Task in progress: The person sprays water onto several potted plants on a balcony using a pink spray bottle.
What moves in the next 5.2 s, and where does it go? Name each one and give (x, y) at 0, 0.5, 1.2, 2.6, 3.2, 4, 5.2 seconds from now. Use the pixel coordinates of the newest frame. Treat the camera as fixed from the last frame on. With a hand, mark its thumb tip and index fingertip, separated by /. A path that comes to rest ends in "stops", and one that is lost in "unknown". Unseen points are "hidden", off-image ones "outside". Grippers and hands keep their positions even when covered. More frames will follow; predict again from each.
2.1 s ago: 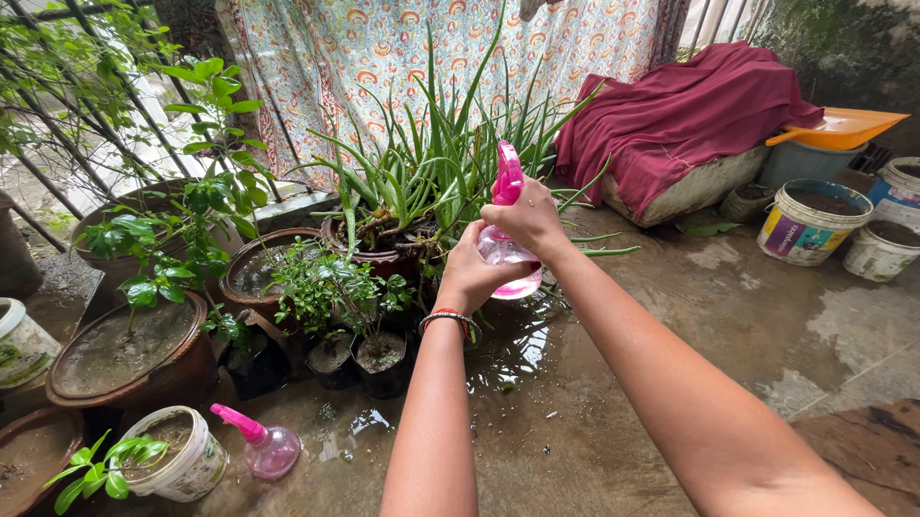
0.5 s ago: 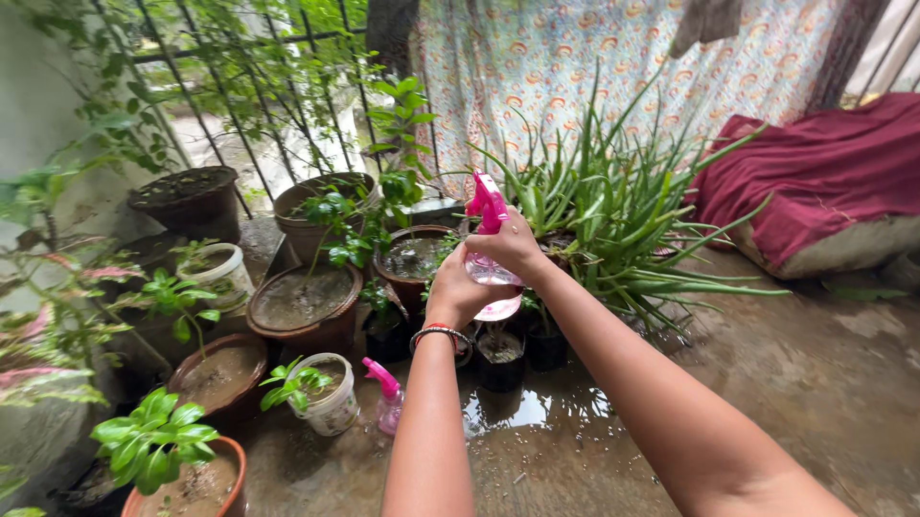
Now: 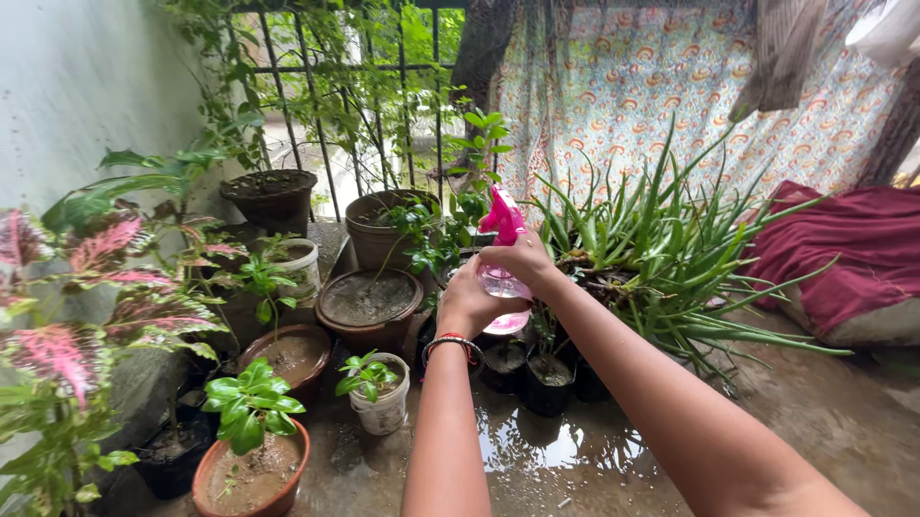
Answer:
pink spray bottle: (505, 269) (472, 272) (454, 278) (543, 264) (473, 290) (425, 402) (355, 459)
left hand: (528, 307)/(496, 260) (495, 303)/(462, 264) (482, 308)/(419, 261) (577, 295)/(546, 254) (502, 322)/(470, 277) (446, 432)/(433, 390) (378, 480)/(359, 444)
right hand: (483, 252)/(483, 227) (450, 258)/(448, 234) (430, 265)/(428, 245) (521, 246)/(520, 218) (448, 275)/(444, 252) (402, 390)/(394, 370) (328, 453)/(321, 439)

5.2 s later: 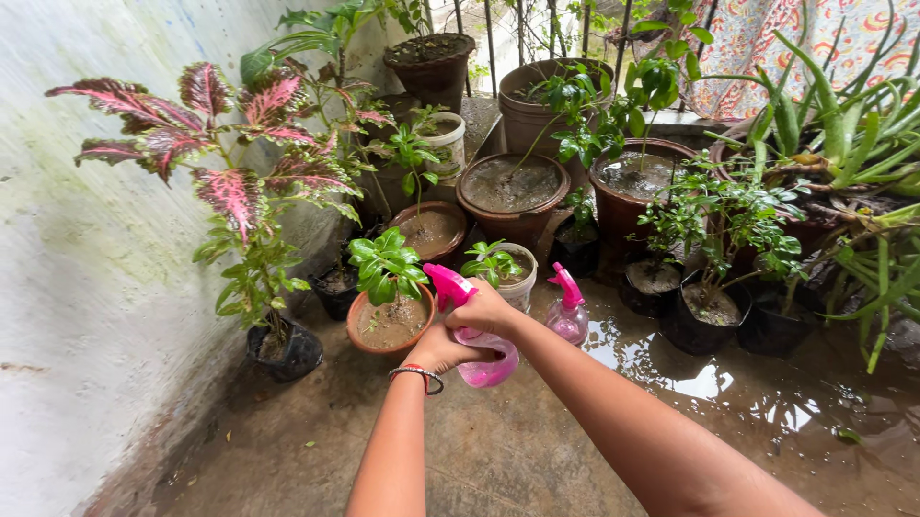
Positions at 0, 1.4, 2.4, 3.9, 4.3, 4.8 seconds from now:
pink spray bottle: (476, 335) (402, 246) (307, 232) (344, 184) (377, 144) (330, 183)
left hand: (493, 359)/(482, 322) (434, 289)/(392, 222) (343, 272)/(304, 213) (379, 227)/(329, 164) (418, 189)/(369, 126) (369, 225)/(327, 158)
right hand: (453, 323)/(449, 309) (370, 240)/(362, 201) (262, 216)/(259, 188) (293, 168)/(299, 136) (323, 129)/(322, 87) (271, 168)/(277, 121)

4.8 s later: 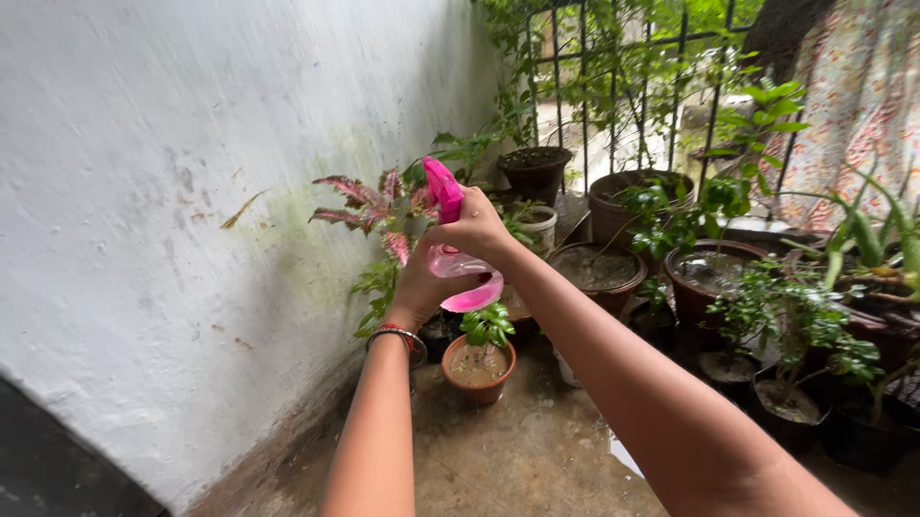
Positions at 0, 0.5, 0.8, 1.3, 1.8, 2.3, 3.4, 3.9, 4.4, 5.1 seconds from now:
pink spray bottle: (460, 250) (401, 297) (409, 329) (427, 357) (436, 353) (435, 355) (432, 288) (461, 279) (493, 276) (532, 288)
left hand: (480, 279)/(458, 234) (421, 326)/(400, 288) (430, 358)/(419, 325) (445, 385)/(440, 352) (456, 380)/(451, 349) (454, 380)/(448, 349) (445, 313)/(432, 278) (478, 307)/(459, 268) (517, 308)/(485, 264) (550, 317)/(527, 279)
right hand: (430, 237)/(436, 210) (373, 287)/(377, 262) (383, 320)/(385, 298) (403, 350)/(405, 333) (412, 345)/(410, 328) (410, 345)/(410, 333) (411, 273)/(413, 254) (438, 268)/(437, 243) (469, 264)/(469, 234) (511, 274)/(510, 248)

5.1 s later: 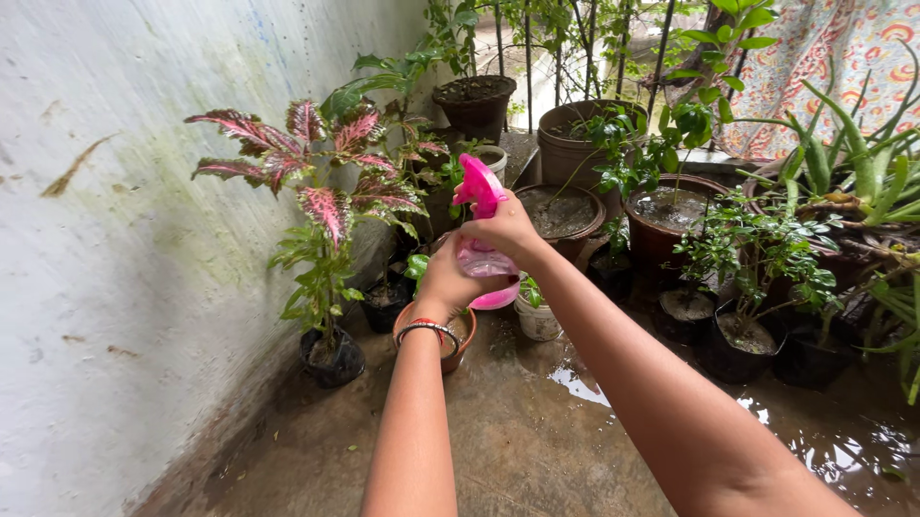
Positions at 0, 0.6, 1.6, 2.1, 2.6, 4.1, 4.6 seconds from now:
pink spray bottle: (487, 246) (475, 215) (401, 213) (397, 210) (450, 185) (495, 255) (502, 259)
left hand: (512, 279)/(480, 234) (500, 243)/(471, 208) (427, 248)/(400, 199) (421, 250)/(393, 196) (475, 221)/(454, 167) (520, 285)/(492, 248) (528, 289)/(506, 252)
right hand: (461, 231)/(457, 199) (452, 202)/(448, 177) (364, 197)/(359, 169) (361, 193)/(356, 159) (416, 165)/(412, 135) (472, 239)/(473, 217) (480, 244)/(483, 228)

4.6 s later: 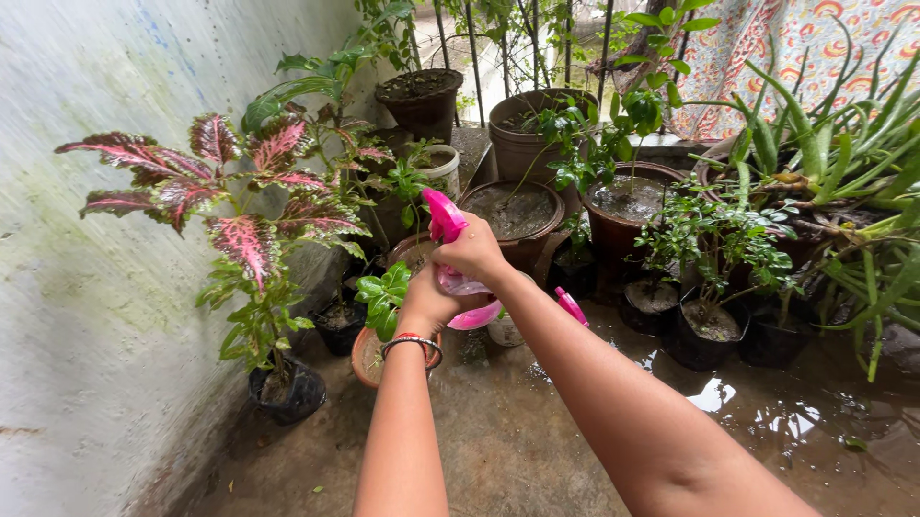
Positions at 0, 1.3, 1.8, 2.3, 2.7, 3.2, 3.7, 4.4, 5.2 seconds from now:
pink spray bottle: (461, 267) (414, 230) (438, 213) (513, 200) (586, 189) (675, 183) (678, 204) (587, 219) (539, 227)
left hand: (491, 298)/(465, 259) (454, 260)/(413, 212) (472, 248)/(435, 198) (547, 236)/(509, 188) (620, 226)/(579, 169) (707, 226)/(661, 167) (709, 243)/(672, 190) (611, 254)/(576, 208) (564, 259)/(525, 216)
right hand: (437, 253)/(438, 235) (385, 219)/(381, 189) (405, 199)/(401, 168) (486, 183)/(483, 148) (558, 168)/(557, 135) (652, 159)/(661, 109) (652, 179)/(661, 146) (561, 201)/(563, 168) (514, 212)/(512, 185)

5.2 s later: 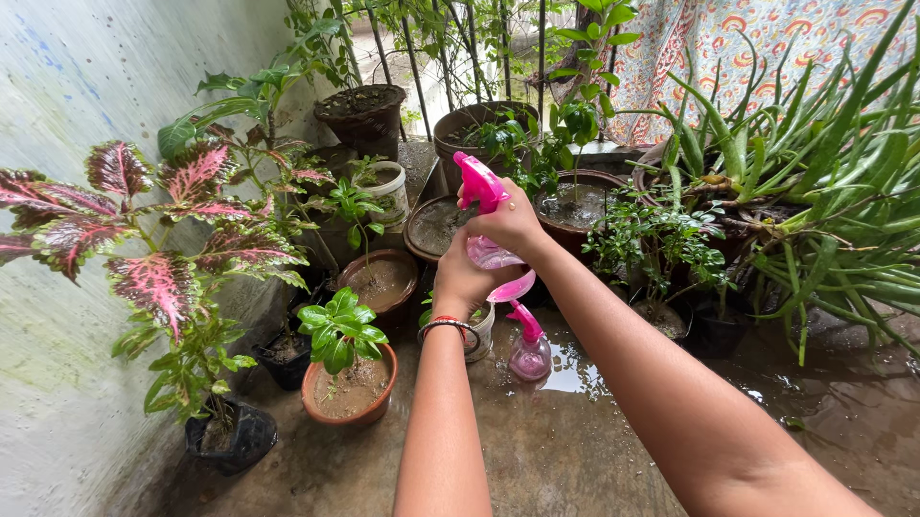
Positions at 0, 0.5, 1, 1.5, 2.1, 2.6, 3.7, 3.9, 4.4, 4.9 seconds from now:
pink spray bottle: (494, 240) (484, 241) (501, 237) (545, 235) (604, 228) (608, 228) (501, 238) (488, 246) (463, 251) (445, 251)
left hand: (522, 271)/(481, 229) (512, 274)/(470, 232) (528, 272)/(486, 232) (572, 269)/(535, 222) (634, 266)/(597, 217) (634, 263)/(604, 215) (528, 274)/(492, 234) (515, 278)/(480, 233) (490, 282)/(457, 234) (476, 283)/(435, 235)
right hand: (469, 227)/(465, 199) (457, 228)/(455, 198) (476, 223)/(474, 200) (520, 216)/(523, 194) (585, 206)/(587, 181) (591, 203)/(592, 182) (478, 223)/(473, 199) (462, 232)/(452, 198) (440, 237)/(428, 205) (419, 237)/(407, 206)

